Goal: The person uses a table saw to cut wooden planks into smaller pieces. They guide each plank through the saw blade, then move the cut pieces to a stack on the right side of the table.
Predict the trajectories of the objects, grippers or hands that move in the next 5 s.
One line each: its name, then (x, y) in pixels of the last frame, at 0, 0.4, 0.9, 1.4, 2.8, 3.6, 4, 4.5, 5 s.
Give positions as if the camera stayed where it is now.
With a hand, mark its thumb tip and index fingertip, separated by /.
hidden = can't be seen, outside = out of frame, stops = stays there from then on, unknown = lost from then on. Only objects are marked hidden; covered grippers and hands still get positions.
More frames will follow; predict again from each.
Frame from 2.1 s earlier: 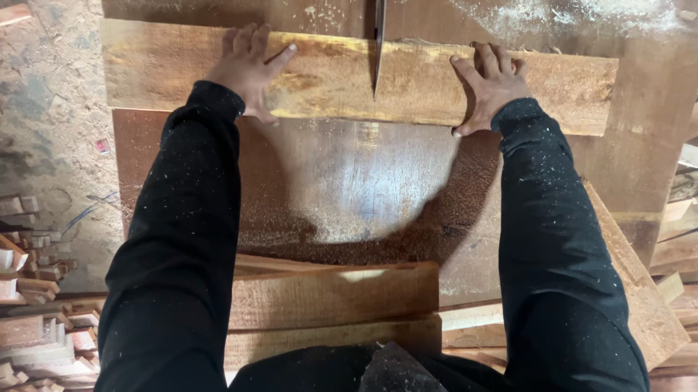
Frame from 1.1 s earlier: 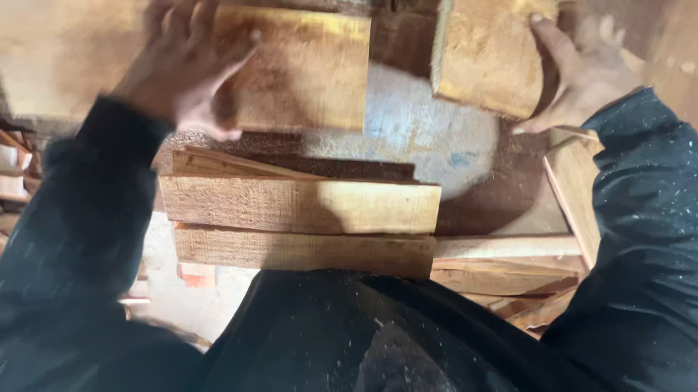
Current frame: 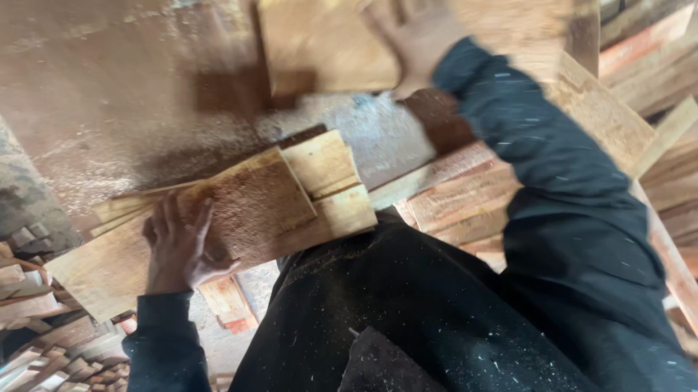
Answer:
wide yellowish board: (180, 234) (205, 214) (346, 157) (553, 46) (535, 160) (518, 95) (608, 98) stops
wide tan board with bark edge: (409, 44) (548, 85) (516, 79) (486, 135) (496, 179) (479, 103) (563, 97) stops
narrow pale wood strip: (436, 174) (436, 174) (436, 174) hidden (386, 165) (419, 190) (302, 186) (234, 173) (200, 219)
left hand: (235, 271)/(211, 199) (230, 258)/(213, 188) (279, 234)/(287, 157) (478, 132)/(509, 90) (390, 181)/(405, 170) (429, 192)/(443, 181) (370, 191)/(359, 169) (181, 199)/(132, 194) (142, 224)/(107, 222)
right hand: (400, 99)/(370, 6) (505, 118)/(532, 47) (588, 155)/(622, 151) (595, 170)/(573, 163) (579, 253)/(568, 246) (507, 199)/(500, 193) (426, 192)/(437, 149) (370, 115)/(376, 73) (367, 153)/(378, 114)

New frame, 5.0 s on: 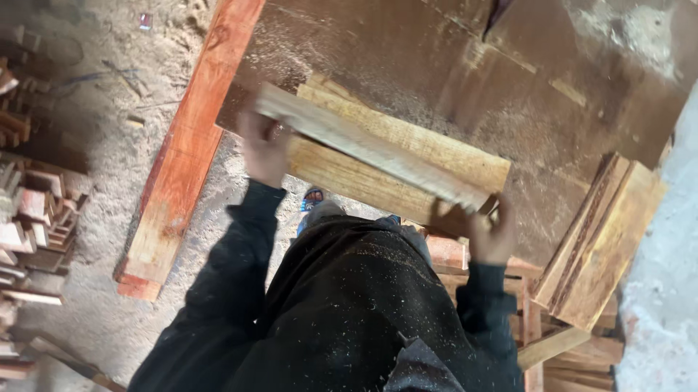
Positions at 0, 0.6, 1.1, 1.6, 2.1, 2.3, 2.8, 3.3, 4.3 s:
narrow pale wood strip: (373, 149) (426, 117) (557, 233) (577, 254) (577, 254) (577, 254) (577, 254) hidden hidden
stack of short planks: (387, 158) (387, 158) (327, 178) (330, 181) (341, 193) (333, 188) (340, 171) (276, 183) (330, 192)
narrow light wooden plank: (371, 185) (371, 185) (334, 208) (323, 209) (327, 220) (319, 214) (320, 191) (281, 206) (317, 213)
light wooden plank with curved edge: (401, 136) (401, 136) (332, 158) (337, 164) (346, 176) (341, 172) (344, 161) (272, 160) (330, 168)
left hand: (285, 113)/(260, 87) (409, 131)/(389, 89) (289, 149)/(262, 125) (269, 114)/(271, 114) (278, 141)/(273, 137) (269, 134)/(258, 134) (285, 99)/(279, 102) (257, 124)/(253, 128) (236, 110)/(228, 116)
right hand: (471, 209)/(499, 191) (485, 260)/(481, 255) (534, 291)/(540, 303) (457, 226)/(461, 212) (462, 228)/(470, 215) (449, 225)/(469, 212) (426, 226)/(460, 208) (449, 241)/(442, 227) (423, 239)/(429, 214)

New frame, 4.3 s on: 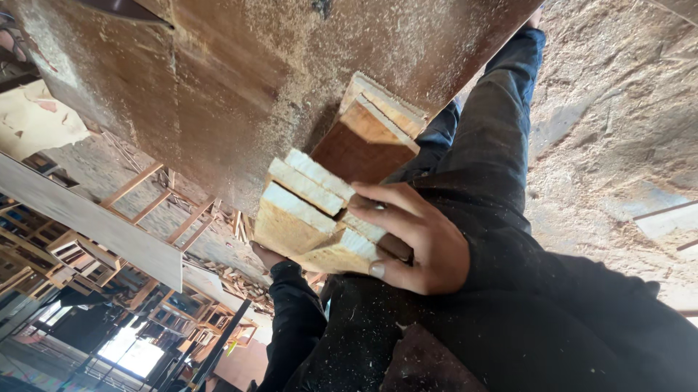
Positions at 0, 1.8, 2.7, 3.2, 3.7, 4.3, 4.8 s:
stack of short planks: (325, 223) (613, 51) (625, 21) stops
narrow light wooden plank: (340, 253) (543, 79) (419, 10) (307, 172) (299, 168) (298, 149) (228, 104)
light wooden plank with curved edge: (292, 223) outside outside stops
right hand: (378, 268)/(358, 209) outside (511, 221)/(526, 175) (426, 288)/(395, 276) (433, 252)/(376, 230) (438, 240)/(382, 206) (399, 201)/(327, 158)

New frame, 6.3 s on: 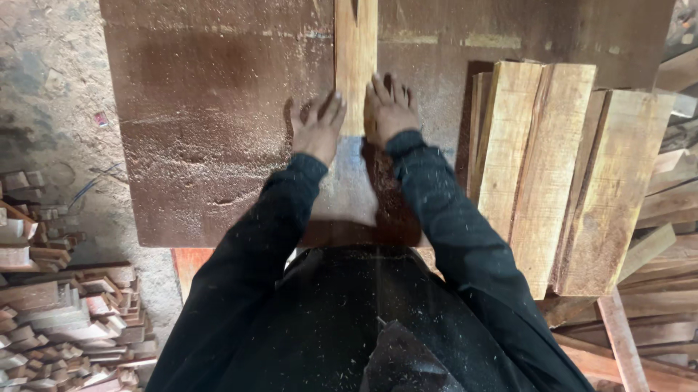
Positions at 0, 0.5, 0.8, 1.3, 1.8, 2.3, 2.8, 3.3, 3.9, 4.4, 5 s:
narrow light wooden plank: (356, 46) (354, 38) (353, 30) (350, 27) outside outside (361, 99) (407, 255) (446, 324) (368, 194) (375, 212)
left hand: (334, 133)/(342, 99) (338, 117)/(340, 81) (332, 111)/(340, 80) (334, 111)/(339, 72) (339, 104)/(336, 64) (355, 134)/(348, 99) (366, 217)/(358, 189) (409, 367)/(395, 304) (421, 325)/(380, 267) (364, 268)/(356, 228) (361, 311)/(361, 271)
right hand: (377, 125)/(371, 83) (374, 107)/(369, 66) (373, 91)/(366, 51) (370, 91)/(367, 48) (364, 105)/(377, 50) (364, 121)/(370, 82) (364, 208)/(370, 177) (415, 338)/(417, 290) (478, 300)/(540, 246) (379, 288)/(383, 241) (383, 321)/(376, 273)

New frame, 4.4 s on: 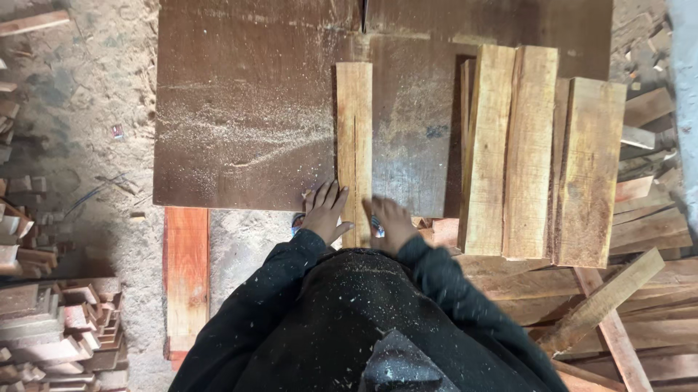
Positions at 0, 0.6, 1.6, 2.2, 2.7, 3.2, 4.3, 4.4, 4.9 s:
narrow light wooden plank: (354, 156) (361, 177) (362, 154) (357, 139) (358, 86) (362, 57) (258, 156) (257, 153) (196, 144)
left hand: (352, 226)/(345, 187) (350, 275)/(350, 230) (355, 250)/(348, 208) (356, 243)/(346, 199) (346, 192)/(345, 146) (350, 156)/(349, 110) (280, 211)/(243, 194) (274, 214)/(240, 193) (221, 194)/(185, 182)
right hand: (366, 244)/(368, 198) (371, 284)/(363, 232) (379, 254)/(375, 204) (369, 245)/(370, 193) (370, 191)/(369, 139) (368, 160)/(372, 110) (308, 210)/(295, 186) (354, 197)/(355, 171) (505, 213)/(558, 194)

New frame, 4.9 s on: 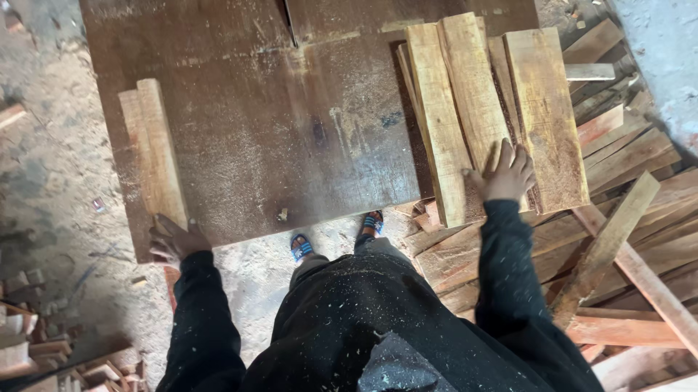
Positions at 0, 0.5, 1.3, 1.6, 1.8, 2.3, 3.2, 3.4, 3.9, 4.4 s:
narrow light wooden plank: (157, 174) (137, 184) stops
light wooden plank with curved edge: (481, 112) (341, 131) (296, 135) (295, 129) (295, 120) (289, 98) (286, 80) (285, 81) (285, 76) (286, 87)
left hand: (194, 219)/(155, 214) (288, 222)/(273, 213) (318, 236)/(303, 195) (316, 236)/(303, 193) (316, 232)/(301, 186) (311, 210)/(301, 176) (302, 187)/(294, 154) (303, 190)/(295, 157) (301, 181)/(294, 150) (305, 195)/(296, 161)
right hand: (464, 172)/(506, 143) (350, 199)/(376, 171) (340, 233)/(332, 185) (341, 233)/(332, 181) (340, 228)/(330, 177) (331, 207)/(322, 162) (326, 169)/(315, 137) (329, 177)/(318, 142) (326, 164)/(315, 131) (324, 182)/(317, 145)

